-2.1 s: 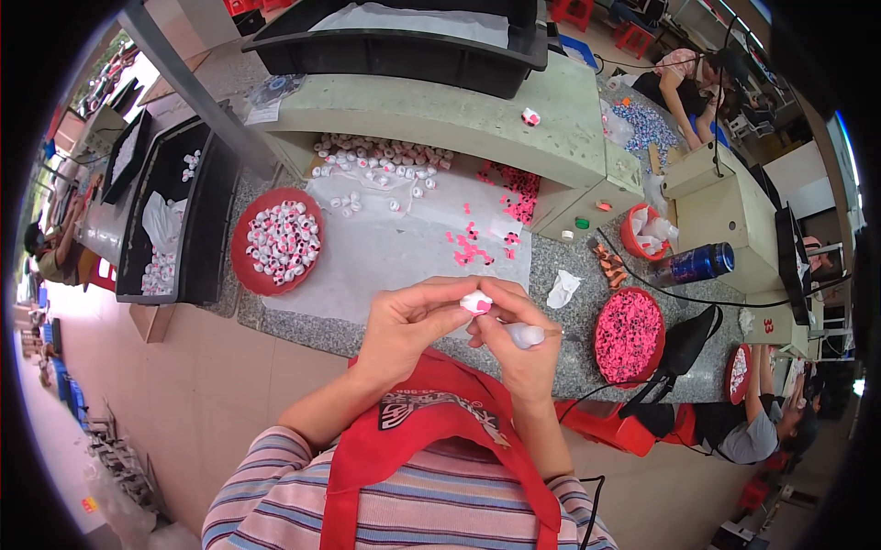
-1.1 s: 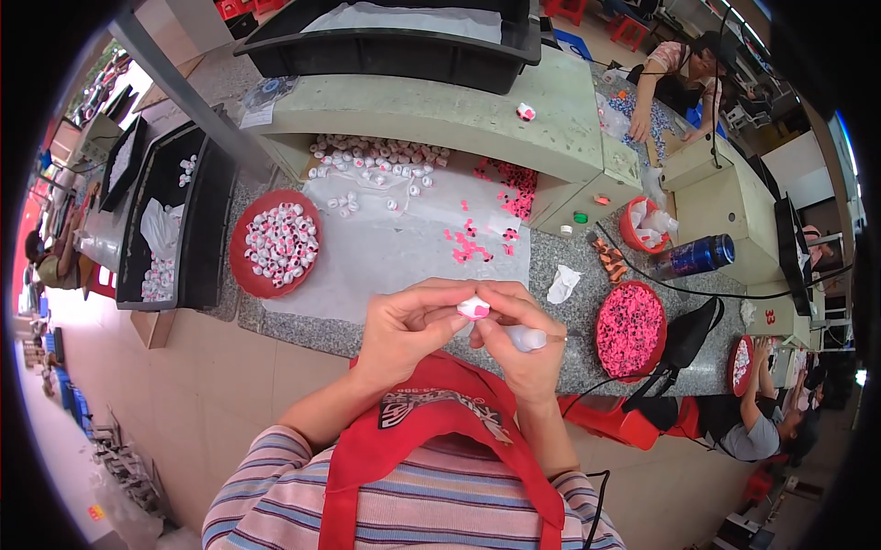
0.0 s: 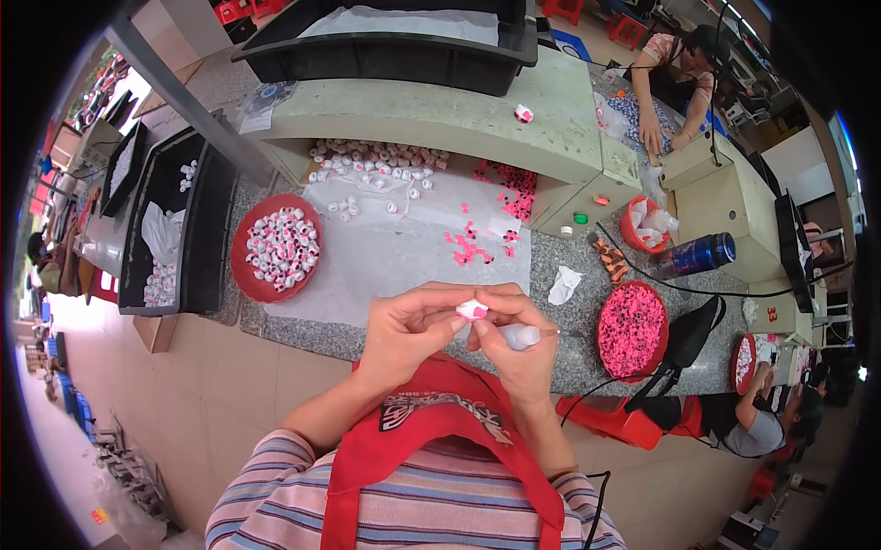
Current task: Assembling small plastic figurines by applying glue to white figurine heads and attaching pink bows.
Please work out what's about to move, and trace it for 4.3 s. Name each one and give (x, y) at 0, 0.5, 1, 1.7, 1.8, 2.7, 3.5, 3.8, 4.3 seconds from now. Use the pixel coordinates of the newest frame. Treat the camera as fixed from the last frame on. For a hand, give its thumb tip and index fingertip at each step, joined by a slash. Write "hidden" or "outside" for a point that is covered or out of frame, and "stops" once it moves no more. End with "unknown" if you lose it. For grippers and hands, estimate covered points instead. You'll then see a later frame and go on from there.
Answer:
small glue bottle: (519, 335) (514, 334) (532, 346) (524, 329) (520, 331) (530, 324) (529, 312) (482, 294) (479, 297)
white figurine head with pink bow: (472, 309) (469, 306) (482, 320) (474, 319) (471, 314) (480, 299) (475, 308) (433, 291) hidden
left hand: (456, 320)/(469, 292) (456, 320)/(467, 291) (466, 329)/(473, 304) (464, 328)/(465, 307) (456, 320)/(459, 299) (464, 312)/(476, 280) (463, 316)/(469, 291) (431, 293)/(432, 282) (390, 215)/(382, 204)
right hand: (477, 324)/(478, 294) (475, 322)/(477, 290) (477, 334)/(489, 312) (476, 322)/(482, 307) (468, 321)/(478, 307) (486, 312)/(487, 284) (483, 311)/(486, 295) (448, 290)/(451, 291) (461, 297)/(470, 279)

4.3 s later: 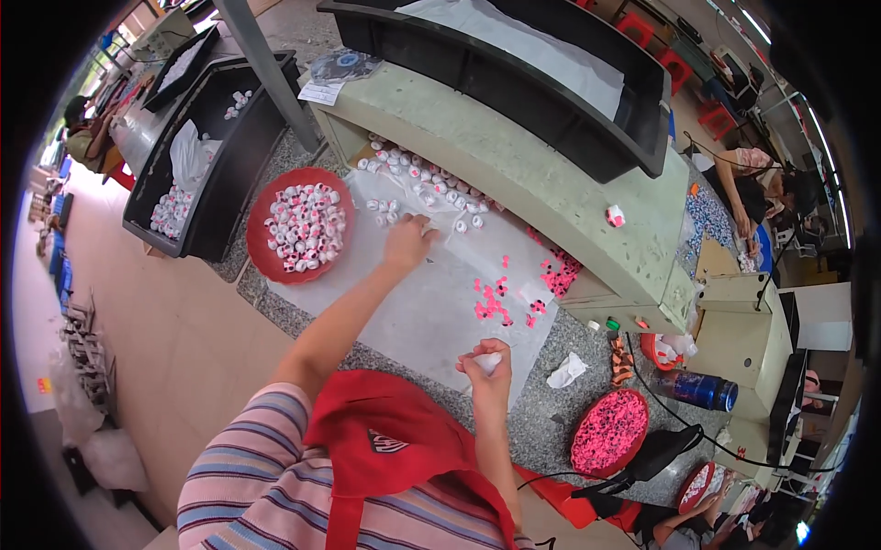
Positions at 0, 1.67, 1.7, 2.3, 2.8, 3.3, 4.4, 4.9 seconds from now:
small glue bottle: (486, 363) (506, 493) (507, 493) (506, 497) (508, 492) (527, 340) (517, 317) (500, 310)
white figurine head: hidden (470, 386) (470, 387) (471, 389) (469, 384) (452, 327) (437, 341) (432, 334)
left hand: (429, 234)/(426, 219) (466, 398)/(459, 376) (467, 400)/(460, 377) (467, 408)/(465, 372) (464, 405)/(460, 371) (448, 346)/(455, 308) (433, 358)/(443, 325) (426, 351)/(434, 319)
right hand: (469, 356)/(484, 341) (491, 478)/(506, 466) (493, 478)/(509, 466) (492, 484)/(511, 472) (494, 480)/(512, 466) (511, 335)/(520, 322) (501, 317)/(509, 314) (484, 314)/(507, 304)

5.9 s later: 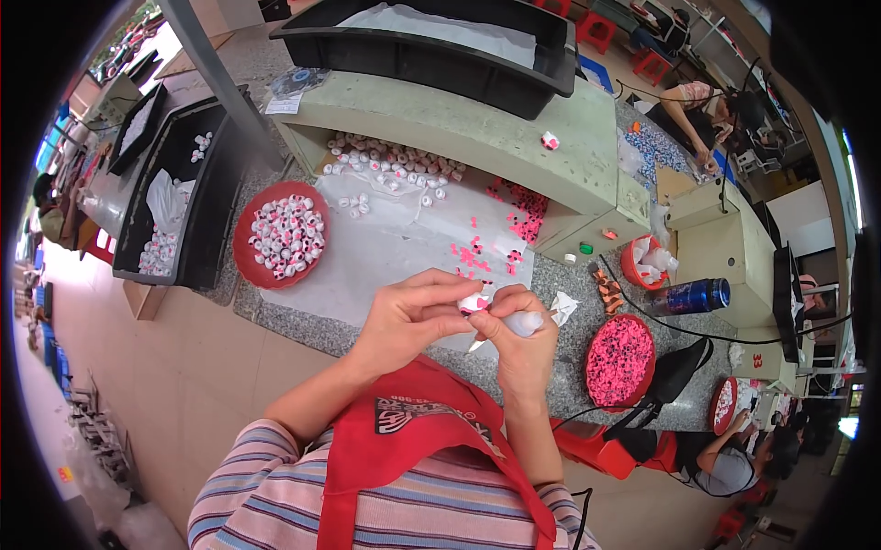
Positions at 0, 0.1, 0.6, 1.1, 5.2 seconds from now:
small glue bottle: (523, 323) (520, 323) (506, 322) (516, 369) hidden
white figurine head: (471, 304) (469, 306) (462, 298) (484, 336) hidden
small pink bow: (480, 305) (476, 309) (466, 302) (482, 341) hidden
left hand: (459, 322)/(475, 287) (455, 318)/(472, 287) (457, 308)/(466, 284) (467, 329)/(475, 307) unknown
right hand: (474, 318)/(490, 311) (475, 315)/(489, 304) (471, 312)/(477, 299) (491, 350)/(501, 336) unknown

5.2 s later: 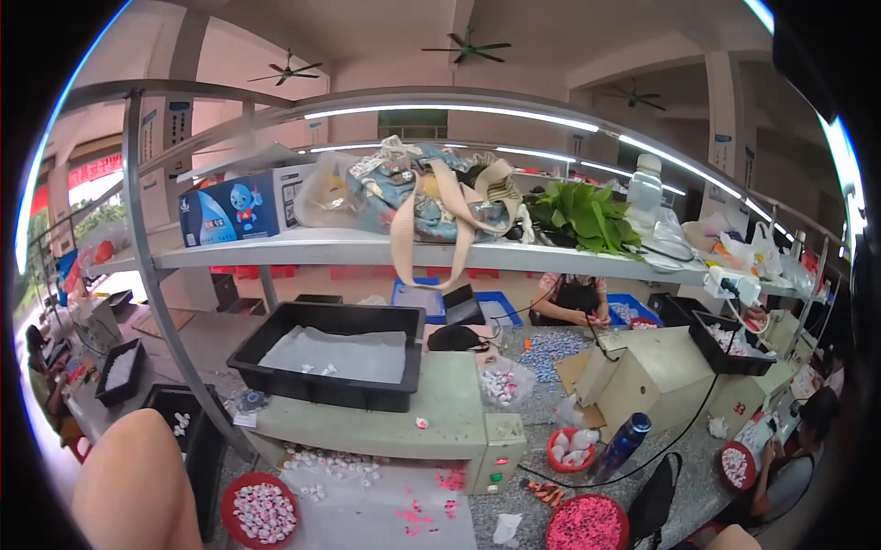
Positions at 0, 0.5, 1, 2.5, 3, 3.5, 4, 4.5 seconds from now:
right hand: (726, 523)/(752, 476) (710, 545)/(740, 503) outside/(668, 545) outside/(504, 548) outside outside outside/(436, 544) outside

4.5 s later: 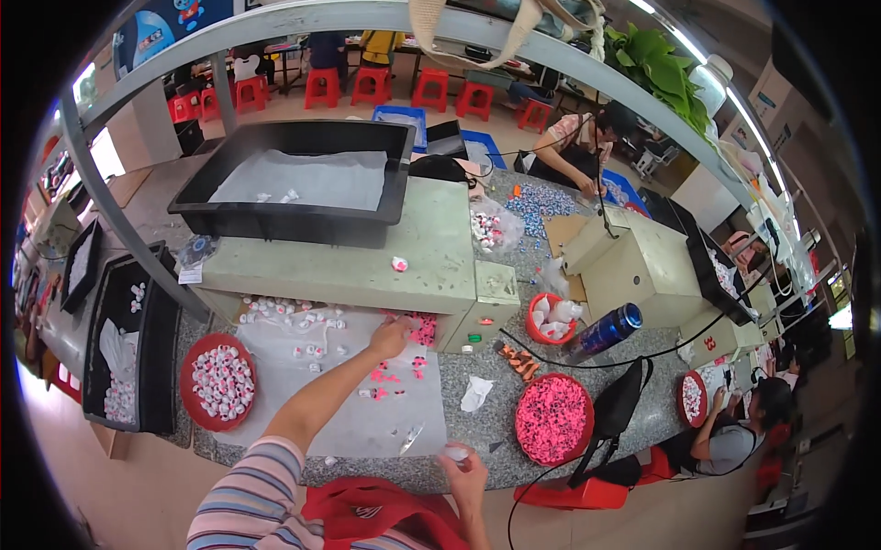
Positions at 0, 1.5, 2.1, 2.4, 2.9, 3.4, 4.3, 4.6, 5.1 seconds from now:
small glue bottle: (456, 454) (425, 454) (403, 473) (402, 472) (408, 474) (409, 475) (410, 476) (451, 408) (406, 388)
white figurine head: hidden (356, 387) (356, 400) (357, 400) (358, 401) (357, 402) (356, 403) (351, 391) (347, 409)
left hand: (403, 334)/(408, 331) (364, 403)/(352, 378) (368, 411)/(352, 386) (369, 410)/(353, 387) (368, 413)/(351, 387) (364, 417)/(348, 387) (362, 420)/(351, 387) (357, 409)/(345, 377) (347, 425)/(344, 396)
right hand: (442, 457)/(451, 447) (411, 453)/(429, 430) (391, 461)/(402, 447) (389, 461)/(401, 450) (395, 463)/(405, 451) (396, 464)/(407, 453) (398, 465)/(408, 450) (449, 419)/(453, 401) (402, 392)/(412, 384)

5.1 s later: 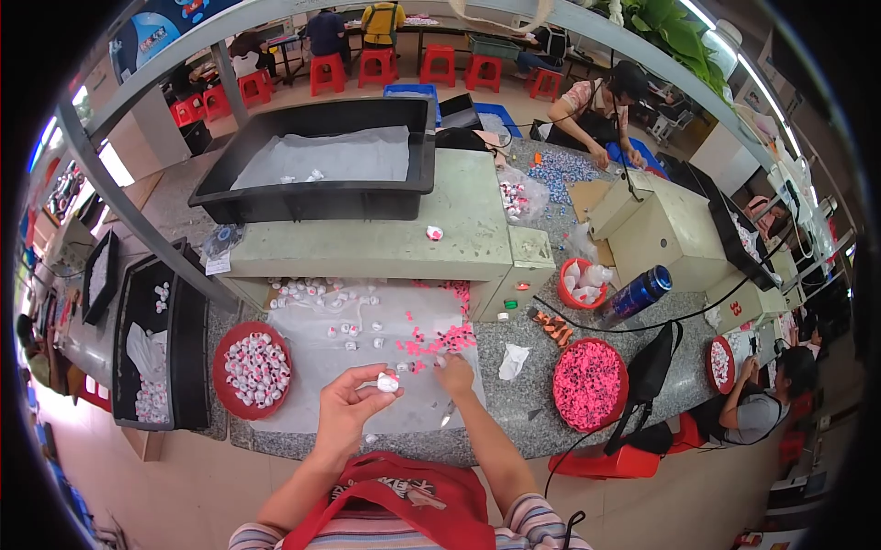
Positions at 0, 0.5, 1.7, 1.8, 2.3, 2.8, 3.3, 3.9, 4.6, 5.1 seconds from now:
small glue bottle: (440, 362) (470, 392) (483, 405) (482, 406) (435, 380) (437, 387) (454, 390) (476, 446) (462, 444) (472, 447)
white figurine head: (388, 382) (426, 375) (438, 398) (438, 402) (399, 377) hidden hidden hidden hidden hidden
small pink bow: hidden (433, 371) (437, 390) (437, 390) hidden hidden hidden hidden hidden hidden
white figurine head: (332, 331) (332, 331) (332, 331) (332, 331) (332, 331) (330, 333) (375, 340) (411, 374) stops
left hand: (389, 399)/(384, 370) (424, 387)/(424, 364) (427, 404)/(429, 383) (428, 408)/(429, 387) (393, 386)/(393, 374) (330, 341)/(324, 329) (362, 344)/(372, 324) (413, 386)/(411, 360) (408, 389)/(404, 361) (405, 389)/(398, 356)
right hand: (436, 366)/(445, 357) (436, 388)/(439, 384) (442, 406)/(449, 392) (442, 408)/(449, 393) (406, 383)/(409, 378) (416, 390)/(423, 379) (442, 398)/(456, 375) (460, 439)/(472, 421) (449, 434)/(460, 420) (454, 438)/(464, 424)

